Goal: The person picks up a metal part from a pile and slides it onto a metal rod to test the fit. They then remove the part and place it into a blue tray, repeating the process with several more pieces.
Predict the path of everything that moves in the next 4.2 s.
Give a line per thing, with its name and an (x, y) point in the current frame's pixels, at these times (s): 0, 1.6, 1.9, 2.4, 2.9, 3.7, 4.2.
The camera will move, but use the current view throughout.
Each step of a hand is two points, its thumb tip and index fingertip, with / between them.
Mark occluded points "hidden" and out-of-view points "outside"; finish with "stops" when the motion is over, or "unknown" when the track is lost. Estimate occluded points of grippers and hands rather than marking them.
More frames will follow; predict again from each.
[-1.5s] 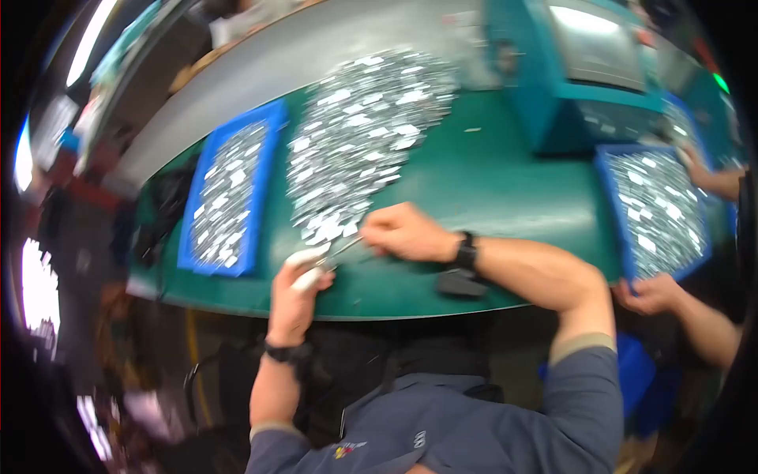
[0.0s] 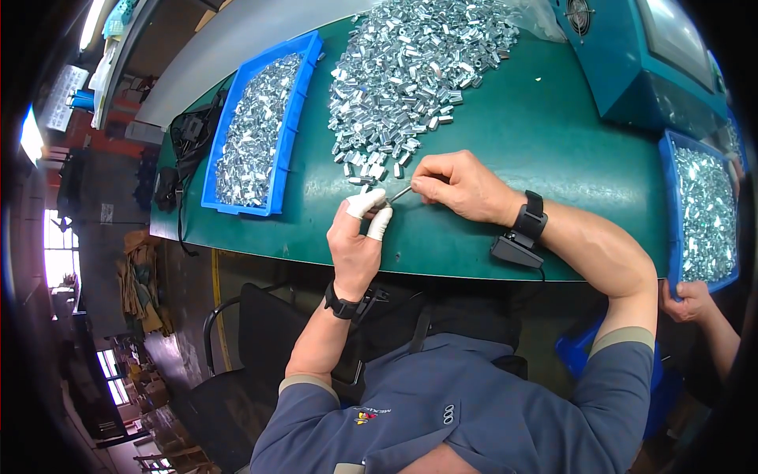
thin metal rod: (403, 192) (414, 204) (406, 193) (409, 174) (410, 179) (404, 195) (402, 195)
left hand: (390, 211)/(382, 194) (409, 217)/(401, 206) (386, 206)/(378, 196) (376, 211)/(371, 195) (373, 212)/(368, 196) (352, 209)/(351, 196) (366, 211)/(361, 196)
right hand: (415, 185)/(421, 194) (416, 194)/(428, 207) (420, 175)/(432, 198) (428, 157)/(435, 183) (425, 161)/(435, 186) (421, 185)/(432, 198) (420, 187)/(428, 197)

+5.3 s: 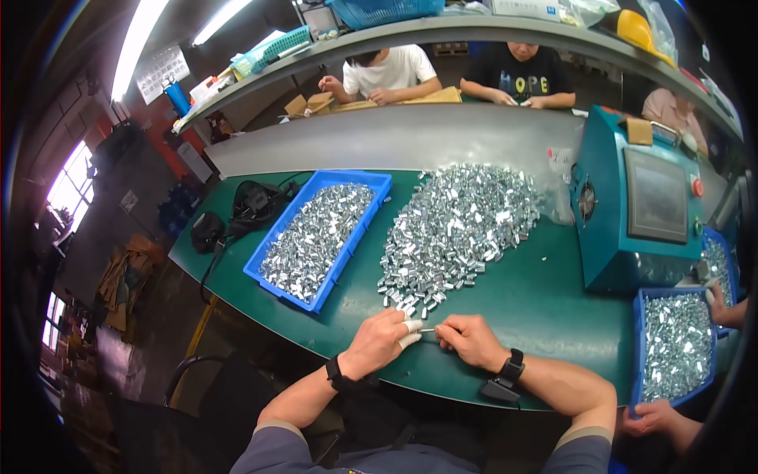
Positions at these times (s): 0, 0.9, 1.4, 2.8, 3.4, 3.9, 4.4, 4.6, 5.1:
thin metal rod: (429, 331) (437, 324) (442, 310) (430, 329) (431, 330) (428, 318) (417, 318) stops
small silver metal sleeve: (400, 333) (400, 333) (400, 333) (425, 331) (426, 332) hidden hidden hidden hidden
left hand: (416, 337)/(420, 323) (429, 331)/(429, 322) (341, 286)/(337, 273) (421, 336)/(423, 326) (427, 338)/(426, 327) (342, 284)/(340, 268) (378, 327)/(378, 318) (374, 326)/(375, 312) (371, 318)/(371, 310)
right hand: (438, 330)/(439, 340) (443, 318)/(444, 334) (455, 302)/(452, 325) (435, 324)/(437, 338) (437, 321)/(443, 338) (444, 308)/(446, 332) (433, 308)/(433, 327) (430, 311)/(433, 329) (428, 313)/(433, 329)

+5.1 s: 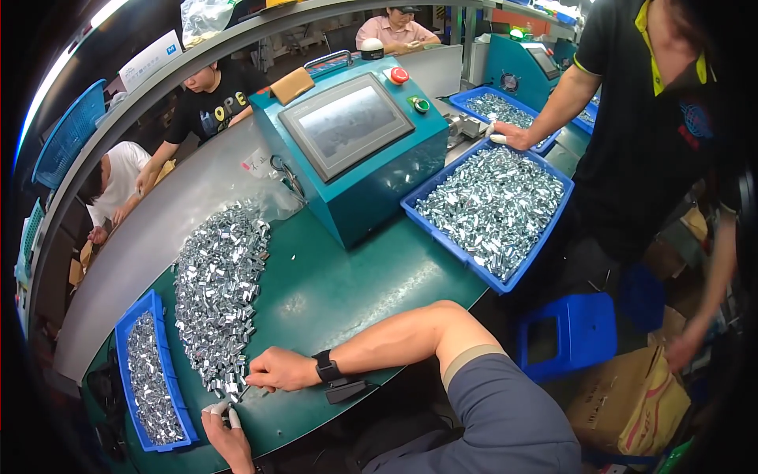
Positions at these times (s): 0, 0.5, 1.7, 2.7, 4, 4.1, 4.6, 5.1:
thin metal rod: (244, 392) (253, 385) (256, 390) (265, 394) (247, 394) stops
small silver metal sleeve: (230, 405) (245, 397) (254, 398) (266, 398) hidden hidden hidden hidden
small silver metal sleeve: hidden hidden hidden hidden (225, 402) (229, 400) (244, 405) (247, 402)
left hand: (232, 414)/(224, 408) (249, 404)/(240, 396) (255, 402)/(249, 395) (266, 402)/(261, 395) (226, 411)/(219, 406) (229, 408)/(224, 399) (249, 409)/(241, 404) (251, 406)/(244, 402)
right hand: (247, 381)/(266, 387) (259, 375)/(272, 380) (256, 379)/(274, 387) (264, 388)/(272, 389) (246, 381)/(266, 389) (249, 377)/(270, 385) (248, 379)/(268, 385) (252, 383)/(274, 384)

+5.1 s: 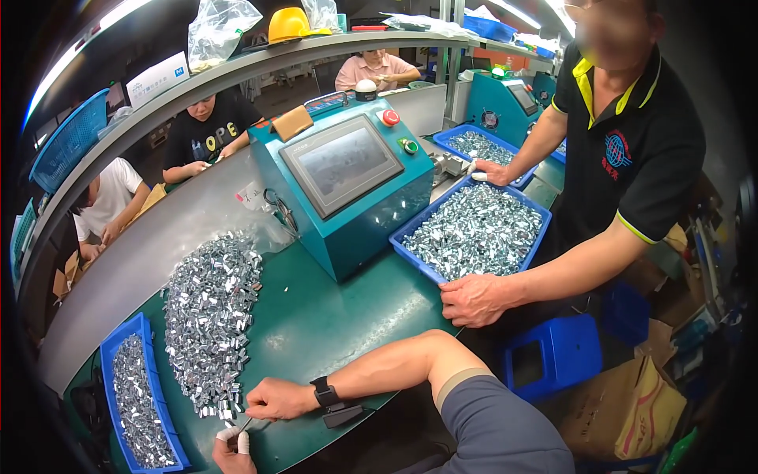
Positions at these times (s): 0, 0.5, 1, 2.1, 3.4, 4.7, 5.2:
thin metal rod: (248, 423) (253, 424) (259, 430) (256, 425) (257, 411) (267, 406) (269, 408)
small silver metal sleeve: hidden hidden hidden hidden (205, 411) (262, 410) (265, 412)
left hand: (246, 435)/(239, 431) (256, 435)/(248, 430) (261, 436)/(254, 430) (257, 434)/(253, 427) (208, 418)/(200, 412) (263, 415)/(256, 409) (266, 415)/(259, 409)
right hand: (248, 412)/(269, 414) (253, 417)/(266, 415) (261, 428)/(279, 427) (257, 424)/(275, 422) (260, 398)/(278, 408) (265, 397)/(285, 410) (268, 400)/(280, 405)

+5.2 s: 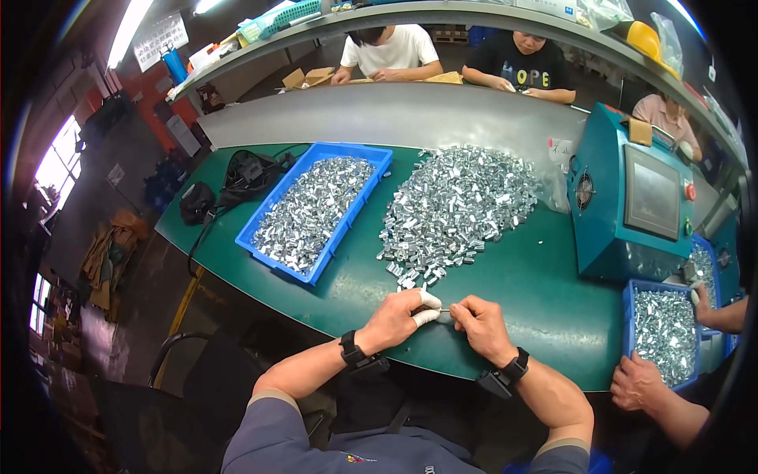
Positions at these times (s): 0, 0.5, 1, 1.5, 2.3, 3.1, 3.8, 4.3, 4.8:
thin metal rod: (445, 310) (452, 297) (450, 295) (442, 291) (445, 310) (448, 292) (442, 296) (444, 303) (437, 310)
small silver metal sleeve: hidden hidden (381, 258) (409, 285) (438, 310) hidden hidden hidden hidden
small silver metal sleeve: hidden hidden hidden hidden hidden (383, 247) (422, 291) (429, 303) (430, 308)
left hand: (438, 313)/(438, 304) (391, 269)/(389, 260) (376, 265)/(376, 254) (399, 292)/(402, 282) (434, 315)/(436, 307) (380, 252)/(383, 240) (419, 294)/(417, 285) (425, 307)/(426, 298) (426, 313)/(428, 304)
right hand: (454, 305)/(454, 317) (469, 292)/(464, 312) (467, 289)/(463, 309) (460, 296)/(456, 303) (454, 302)/(452, 324) (467, 287)/(461, 309) (458, 297)/(454, 306) (458, 298)/(454, 310) (445, 311)/(447, 323)

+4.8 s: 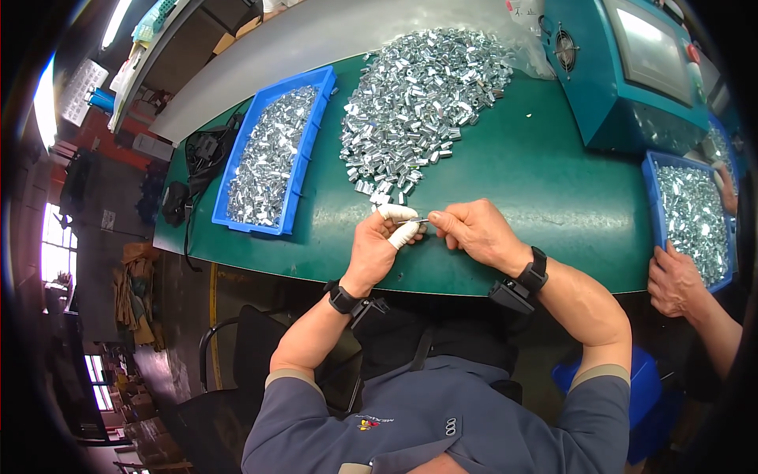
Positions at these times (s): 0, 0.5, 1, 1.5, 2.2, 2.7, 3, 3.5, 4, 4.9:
thin metal rod: (424, 220) (428, 220) (428, 201) (427, 205) (420, 204) (423, 212) (425, 214) (424, 221) (428, 200) (421, 209)
small silver metal sleeve: hidden hidden hidden (353, 179) (392, 202) (408, 214) (415, 217) (413, 223) hidden hidden
left hand: (414, 226)/(415, 215) (415, 227)/(415, 215) (299, 158)/(290, 142) (348, 185)/(347, 176) (380, 214)/(380, 201) (405, 223)/(407, 211) (413, 224)/(414, 213) (408, 227)/(407, 215) (324, 161)/(324, 143) (398, 217)/(397, 207)
right hand: (433, 220)/(442, 232) (436, 207)/(443, 233) (448, 187)/(452, 218) (446, 192)/(449, 221) (440, 201)/(441, 221) (437, 211)/(439, 220) (436, 214)/(436, 218) (436, 208)/(443, 233) (449, 188)/(451, 218) (440, 201)/(444, 217)

